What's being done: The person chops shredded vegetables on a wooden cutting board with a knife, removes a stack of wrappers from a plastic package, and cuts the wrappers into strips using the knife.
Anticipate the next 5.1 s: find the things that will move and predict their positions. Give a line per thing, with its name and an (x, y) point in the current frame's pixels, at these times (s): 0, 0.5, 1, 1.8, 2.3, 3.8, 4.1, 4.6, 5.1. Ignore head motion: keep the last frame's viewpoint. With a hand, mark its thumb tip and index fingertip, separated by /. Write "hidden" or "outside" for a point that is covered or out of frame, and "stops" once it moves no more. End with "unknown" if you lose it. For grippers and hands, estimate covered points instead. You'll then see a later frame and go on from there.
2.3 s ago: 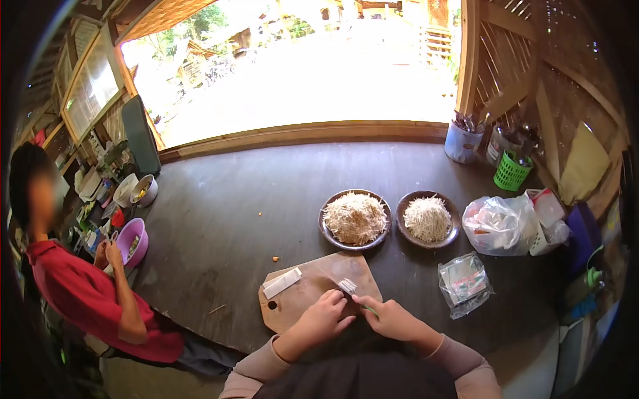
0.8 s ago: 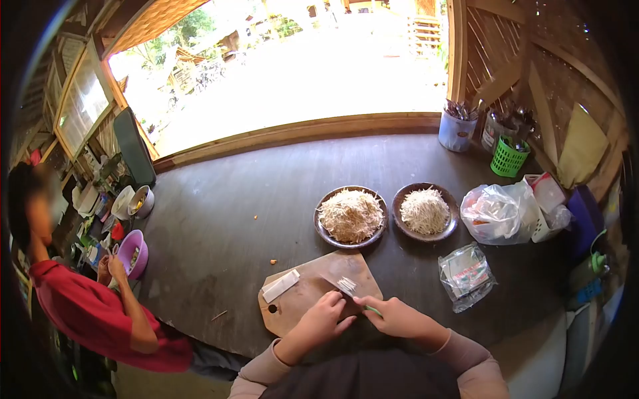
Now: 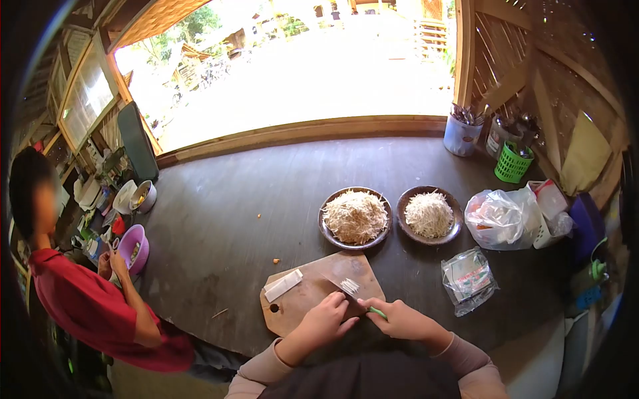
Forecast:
left hand: (356, 318)/(347, 302) (355, 316)/(349, 300) (343, 303)/(345, 297) (348, 307)/(344, 301) (349, 308)/(344, 301) (351, 313)/(345, 303) stops

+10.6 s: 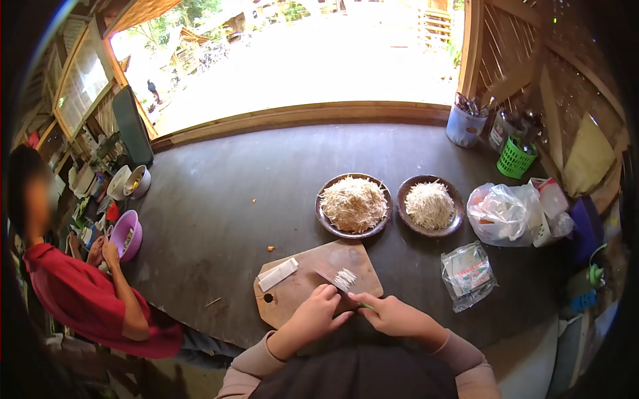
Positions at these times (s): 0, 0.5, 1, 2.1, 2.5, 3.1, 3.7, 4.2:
left hand: (350, 312)/(340, 298) (344, 305)/(339, 292) (337, 300)/(338, 288) (341, 299)/(336, 288) (342, 301)/(335, 287) unknown

